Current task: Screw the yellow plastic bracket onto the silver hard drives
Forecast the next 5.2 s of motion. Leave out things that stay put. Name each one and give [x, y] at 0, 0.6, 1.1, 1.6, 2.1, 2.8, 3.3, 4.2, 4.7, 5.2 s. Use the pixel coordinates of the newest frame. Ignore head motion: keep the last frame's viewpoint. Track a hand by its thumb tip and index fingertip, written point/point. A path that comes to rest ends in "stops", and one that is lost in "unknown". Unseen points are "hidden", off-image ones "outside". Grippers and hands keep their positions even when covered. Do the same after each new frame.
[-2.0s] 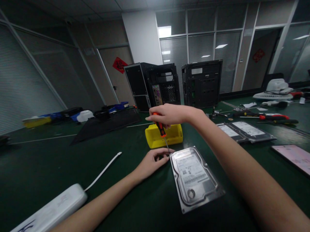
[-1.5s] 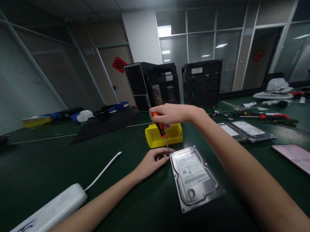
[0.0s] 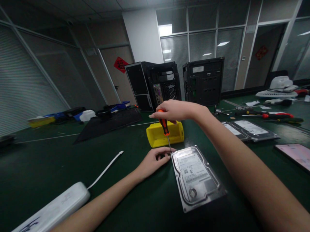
right hand: [150, 117]/[164, 122] [152, 118]/[162, 123] [153, 124]/[158, 125] [152, 123]/[161, 123] [155, 120]/[160, 120] [152, 117]/[160, 120] [153, 119]/[158, 119] [149, 123]/[157, 124] [151, 123]/[156, 124] [156, 114]/[157, 122]

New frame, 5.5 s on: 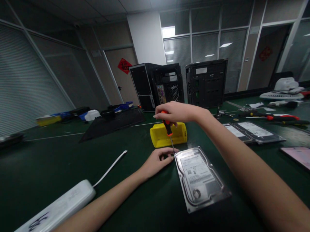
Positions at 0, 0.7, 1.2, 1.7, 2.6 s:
right hand: [156, 118]/[159, 121] [157, 119]/[162, 123] [156, 120]/[170, 122] [153, 120]/[173, 122] [150, 121]/[163, 122]

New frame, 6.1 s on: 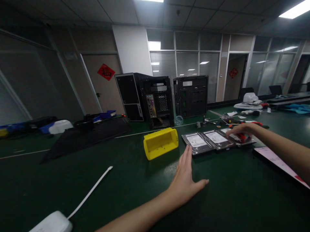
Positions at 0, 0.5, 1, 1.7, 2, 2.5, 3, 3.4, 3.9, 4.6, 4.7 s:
orange and black screwdriver: hidden [239, 134] [238, 132] [244, 128] [242, 118] [247, 125] [234, 168] [244, 192] [221, 192] [217, 176] [217, 176]
silver hard drive with white label: [236, 136] [236, 136] [233, 134] [233, 132] [235, 125] [234, 141] [219, 190] [217, 205] [202, 204] [185, 195] [185, 195]
left hand: [207, 183]/[192, 147] [201, 182]/[190, 151] [200, 178]/[189, 150] [198, 177]/[191, 151] [198, 177]/[193, 152] [203, 180]/[185, 144] [199, 215]/[186, 159] [183, 198]/[188, 164] [169, 188]/[172, 167] [153, 159]/[151, 148] [154, 151]/[140, 139]

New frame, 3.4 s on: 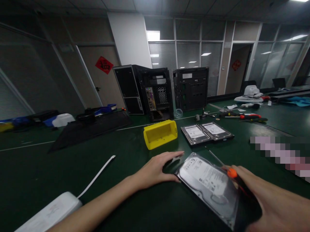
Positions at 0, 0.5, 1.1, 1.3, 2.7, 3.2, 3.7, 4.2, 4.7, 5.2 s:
orange and black screwdriver: [235, 176] [215, 177] [211, 163] [211, 162] [204, 169] [204, 172] stops
silver hard drive with white label: [208, 186] [195, 186] [181, 179] stops
yellow plastic bin: [160, 134] [160, 134] [160, 134] [160, 134] [165, 140] stops
left hand: [179, 182]/[184, 153] [166, 174]/[170, 156] [152, 149]/[150, 139] [153, 142]/[138, 131] [155, 145]/[153, 130] [169, 145]/[171, 147] [168, 145]/[171, 147] [168, 147]/[173, 140] [168, 146]/[174, 139] [154, 158]/[158, 145]
right hand: outside/[223, 170] [213, 216]/[204, 173] [202, 167]/[196, 167] [202, 166]/[201, 180] [199, 174]/[198, 171] [198, 176]/[199, 173] [197, 178]/[199, 174] stops

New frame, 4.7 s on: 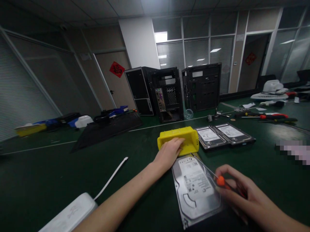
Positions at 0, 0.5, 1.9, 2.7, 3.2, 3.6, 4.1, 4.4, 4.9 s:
left hand: [181, 148]/[186, 141] [166, 161]/[170, 147] [153, 167]/[160, 161] [153, 178]/[163, 172] [165, 170]/[172, 167] [171, 162]/[176, 160] [169, 164]/[175, 160] stops

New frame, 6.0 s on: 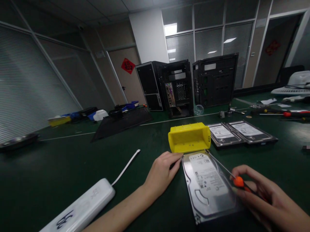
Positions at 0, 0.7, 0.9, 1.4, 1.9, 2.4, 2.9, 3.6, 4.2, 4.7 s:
orange and black screwdriver: [241, 184] [234, 158] [214, 134] [182, 120] [179, 129] [179, 130] [178, 130] [173, 129] [174, 130] [177, 130]
left hand: [181, 161]/[187, 157] [180, 161]/[184, 155] [180, 160]/[184, 154] [180, 158]/[183, 153] [179, 157]/[183, 153] [179, 158]/[184, 153] [181, 157]/[184, 153] [183, 154]/[185, 154] stops
right hand: [233, 188]/[228, 179] [235, 158]/[228, 149] [226, 148]/[214, 139] [180, 118]/[177, 109] [177, 128]/[172, 120] [176, 128]/[172, 119] [172, 132]/[176, 121] [164, 123]/[166, 122] [167, 130]/[169, 121] [168, 120]/[168, 123]

